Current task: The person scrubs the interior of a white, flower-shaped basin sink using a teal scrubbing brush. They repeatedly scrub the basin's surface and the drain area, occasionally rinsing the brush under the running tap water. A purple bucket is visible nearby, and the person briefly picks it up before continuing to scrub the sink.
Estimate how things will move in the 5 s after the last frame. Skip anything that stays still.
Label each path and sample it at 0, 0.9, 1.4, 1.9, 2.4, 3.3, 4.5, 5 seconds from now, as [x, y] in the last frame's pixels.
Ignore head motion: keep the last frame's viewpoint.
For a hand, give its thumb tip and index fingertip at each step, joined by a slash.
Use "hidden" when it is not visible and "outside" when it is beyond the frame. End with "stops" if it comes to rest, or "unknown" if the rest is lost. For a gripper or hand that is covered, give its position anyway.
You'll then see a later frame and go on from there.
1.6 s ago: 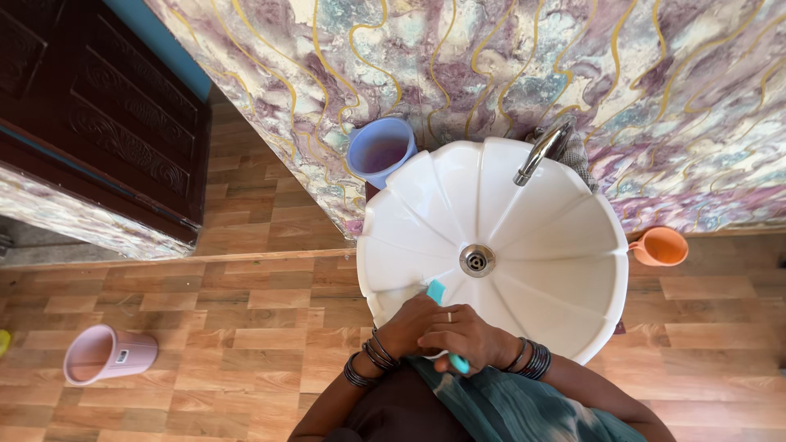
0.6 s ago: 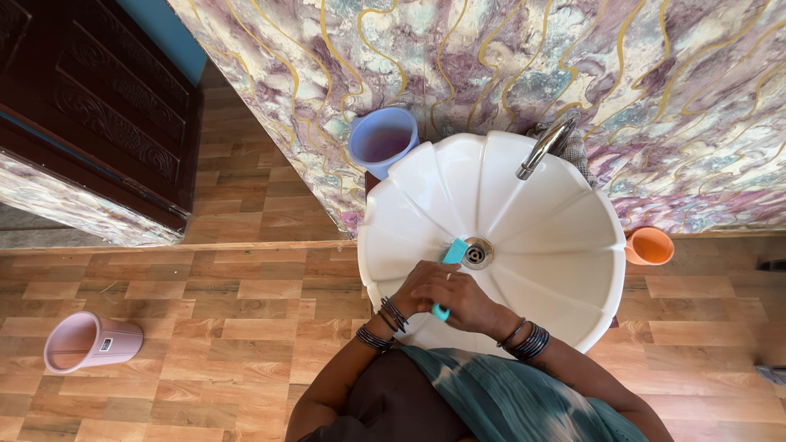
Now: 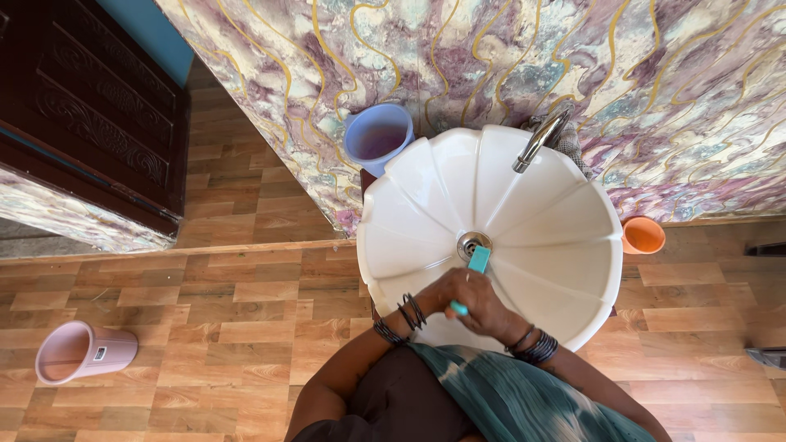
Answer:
teal scrubbing brush: [469, 279] [491, 305] [482, 293] [477, 288] [476, 284] [480, 300] [494, 288] [472, 258]
left hand: [477, 307]/[471, 295] [482, 331]/[479, 313] [478, 314]/[480, 294] [482, 309]/[490, 288] [489, 307]/[488, 292] [500, 309]/[503, 310] [510, 296]/[509, 284] [488, 270]/[487, 253]
right hand: [445, 313]/[444, 299] [460, 316]/[458, 312] [448, 313]/[448, 296] [441, 310]/[441, 294] [442, 302]/[442, 290] [452, 301]/[447, 298] [465, 300]/[459, 294] [448, 281]/[447, 280]

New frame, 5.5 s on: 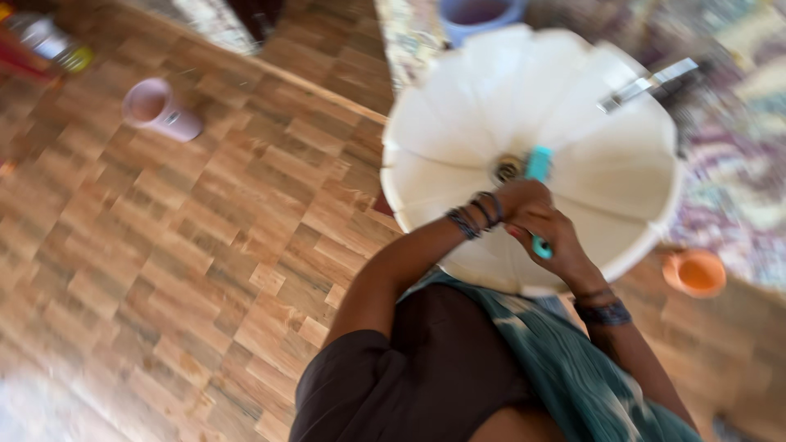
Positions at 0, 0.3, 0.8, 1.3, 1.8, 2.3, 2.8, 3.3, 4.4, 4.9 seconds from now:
teal scrubbing brush: [539, 200] [541, 275] [527, 234] [523, 199] [519, 211] [510, 219] [520, 231] [556, 251] [538, 234] [541, 212]
left hand: [541, 222]/[524, 214] [528, 285]/[526, 277] [514, 252]/[518, 235] [516, 228]/[511, 218] [515, 234]/[518, 222] [515, 242]/[507, 234] [524, 254]/[512, 245] [548, 270]/[541, 260] [537, 253]/[546, 235] [558, 239]/[566, 228]
right hand: [508, 232]/[509, 228] [521, 305]/[533, 308] [508, 227]/[508, 234] [497, 212]/[504, 219] [489, 230]/[495, 231] [492, 239]/[487, 240] [488, 248]/[488, 251] [524, 258]/[523, 270] [497, 246]/[497, 253] [515, 211]/[512, 221]

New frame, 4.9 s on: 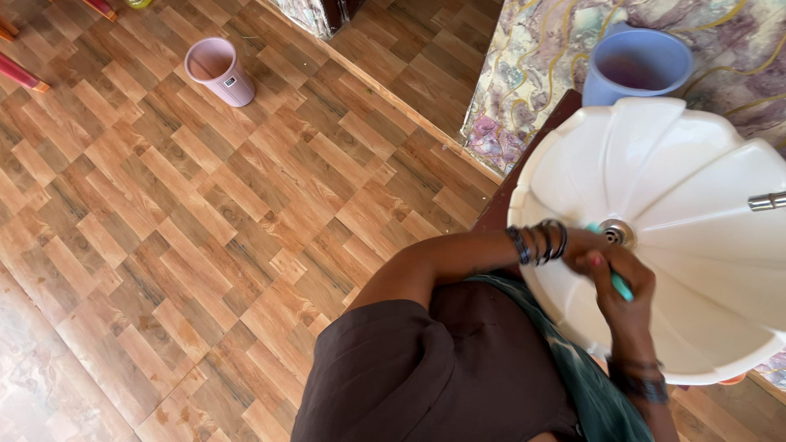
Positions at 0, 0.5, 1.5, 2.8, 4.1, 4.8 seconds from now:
teal scrubbing brush: [607, 260] [591, 248] [556, 262] [545, 250] [567, 196] [574, 219]
left hand: [611, 289]/[620, 280] [574, 268]/[588, 262] [536, 275]/[533, 266] [540, 253]/[530, 247] [554, 205]/[552, 204] [568, 231]/[571, 232]
right hand: [592, 255]/[584, 263] [569, 251]/[566, 257] [537, 283]/[544, 279] [514, 292]/[520, 268] [539, 252]/[542, 241] [536, 256]/[549, 245]

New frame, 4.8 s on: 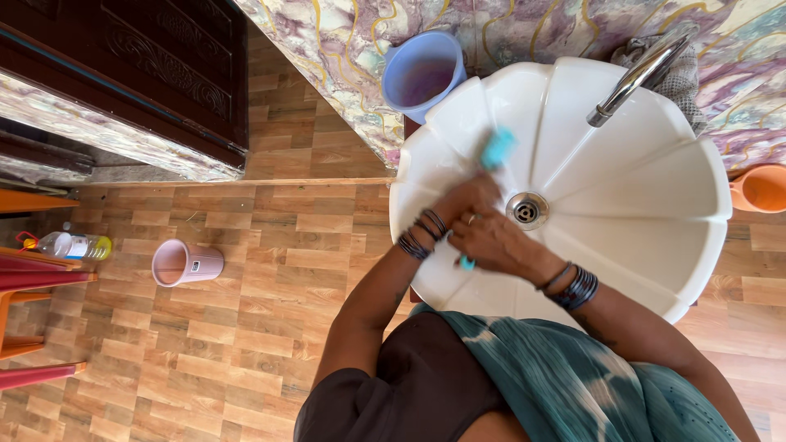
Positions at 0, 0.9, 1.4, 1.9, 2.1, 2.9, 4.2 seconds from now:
teal scrubbing brush: [481, 199] [507, 166] [516, 197] [539, 224] [538, 174] [547, 148] [599, 179]
left hand: [496, 203]/[499, 201] [521, 172]/[528, 163] [529, 212]/[535, 199] [545, 246]/[559, 236] [545, 196]/[558, 182] [557, 163]/[561, 153] [617, 196]/[630, 187]
right hand: [459, 261]/[464, 245] [486, 223]/[486, 219] [492, 238]/[490, 235] [507, 251]/[503, 245] [505, 216]/[503, 211] [518, 199]/[518, 199] [497, 215]/[512, 214]

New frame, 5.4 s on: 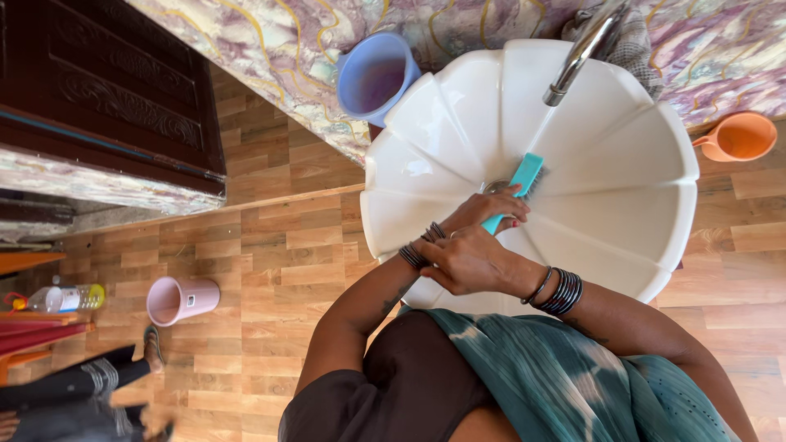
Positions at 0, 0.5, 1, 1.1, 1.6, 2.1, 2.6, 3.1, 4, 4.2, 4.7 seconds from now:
teal scrubbing brush: [499, 214] [535, 186] [558, 202] [580, 200] [644, 181] [587, 238] [552, 245] [546, 231] [521, 280] [519, 247] [517, 263]
left hand: [519, 221]/[526, 213] [537, 196]/[560, 169] [544, 241]/[546, 216] [547, 268]/[563, 237] [537, 272]/[548, 255] [573, 275]/[584, 245] [563, 269]/[577, 243] [551, 239]/[561, 230] [522, 289]/[513, 279] [536, 254]/[525, 252] [527, 289]/[524, 280]
right hand: [426, 272]/[421, 247] [463, 219]/[470, 201] [492, 201]/[499, 185] [536, 197]/[545, 190] [708, 181]/[668, 176] [545, 233]/[548, 233] [514, 276]/[520, 264] [536, 255]/[533, 249] [492, 326]/[501, 325] [487, 293]/[494, 291] [493, 293]/[494, 288]

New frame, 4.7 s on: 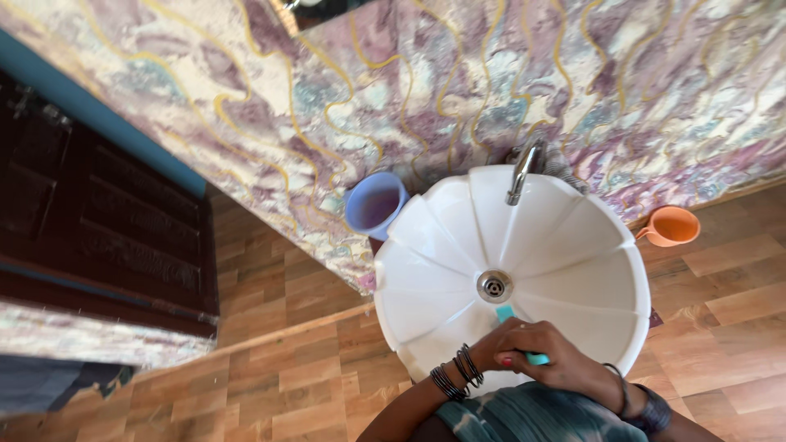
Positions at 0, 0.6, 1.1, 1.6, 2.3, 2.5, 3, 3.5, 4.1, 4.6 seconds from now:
teal scrubbing brush: [519, 335] [521, 338] [522, 341] [512, 327] [515, 349] [505, 328] [517, 356] [511, 353] [522, 337] [520, 322]
left hand: [536, 363]/[531, 356] [534, 370]/[539, 359] [535, 367]/[533, 352] [533, 361]/[541, 347] [538, 378]/[533, 366] [534, 353]/[526, 337] [542, 384]/[541, 367] [534, 375]/[534, 358] [546, 358]/[543, 345] [548, 336]/[538, 331]
right hand: [507, 360]/[507, 356] [506, 369]/[510, 369] [504, 369]/[511, 368] [502, 359]/[505, 358] [509, 366]/[512, 371] [497, 352]/[497, 353] [511, 377]/[513, 382] [505, 382]/[506, 384] [511, 361]/[509, 361] [516, 352]/[513, 350]

